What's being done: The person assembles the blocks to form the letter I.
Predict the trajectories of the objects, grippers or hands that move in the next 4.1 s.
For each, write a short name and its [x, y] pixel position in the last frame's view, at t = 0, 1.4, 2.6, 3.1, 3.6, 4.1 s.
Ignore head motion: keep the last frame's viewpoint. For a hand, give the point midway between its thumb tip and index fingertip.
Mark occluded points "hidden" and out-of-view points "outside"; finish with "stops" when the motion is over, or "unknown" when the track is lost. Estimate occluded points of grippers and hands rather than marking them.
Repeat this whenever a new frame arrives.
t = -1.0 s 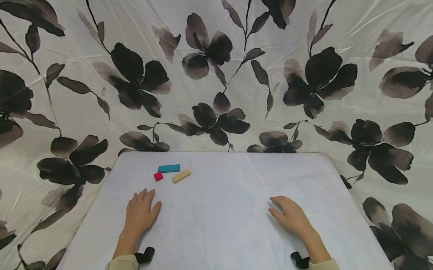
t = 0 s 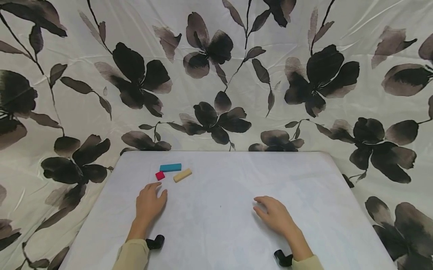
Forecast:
left hand: [157, 186] [162, 171] [164, 168] stops
right hand: [247, 203] [228, 199] [225, 202] [223, 202] [223, 203] [219, 204]

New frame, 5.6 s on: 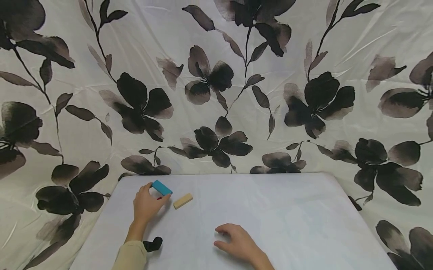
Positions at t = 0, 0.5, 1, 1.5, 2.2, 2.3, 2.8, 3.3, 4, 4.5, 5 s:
blue rectangular block: [162, 188] [170, 198] [182, 209] [195, 216] [205, 219] [206, 220] [210, 221] [217, 219] [222, 214] [226, 211] [228, 210]
left hand: [155, 187] [164, 197] [176, 208] [190, 214] [199, 217] [200, 219] [205, 219] [211, 216] [216, 212] [220, 209] [222, 207]
right hand: [209, 234] [216, 233] [225, 232] [231, 233] [237, 231] [238, 231] [240, 230] [243, 226] [245, 222] [245, 220] unknown

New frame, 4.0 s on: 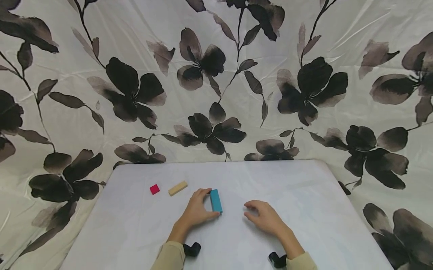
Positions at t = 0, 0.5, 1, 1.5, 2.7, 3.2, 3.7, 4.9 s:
blue rectangular block: [216, 201] [220, 198] [222, 197] [225, 195] stops
left hand: [210, 199] [214, 196] [216, 195] [219, 193] stops

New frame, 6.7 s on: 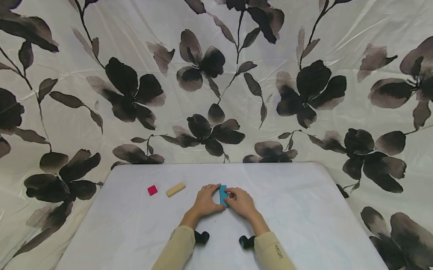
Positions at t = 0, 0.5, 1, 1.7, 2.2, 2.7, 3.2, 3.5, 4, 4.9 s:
left hand: [217, 194] [218, 193] [215, 193] [201, 198] [189, 200] [179, 197] [171, 193] [170, 191] [173, 190] [173, 188]

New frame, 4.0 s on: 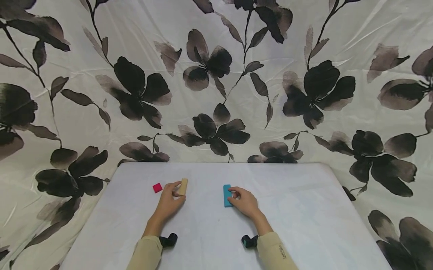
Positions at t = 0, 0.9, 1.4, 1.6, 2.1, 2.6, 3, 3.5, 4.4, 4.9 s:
natural wood rectangular block: [183, 187] [184, 186] [184, 186] [184, 186] [184, 187] [189, 192] [195, 200] [203, 207] [216, 215] [220, 215]
left hand: [178, 188] [178, 186] [179, 186] [179, 186] [179, 187] [184, 191] [190, 199] [198, 205] [211, 214] [215, 213]

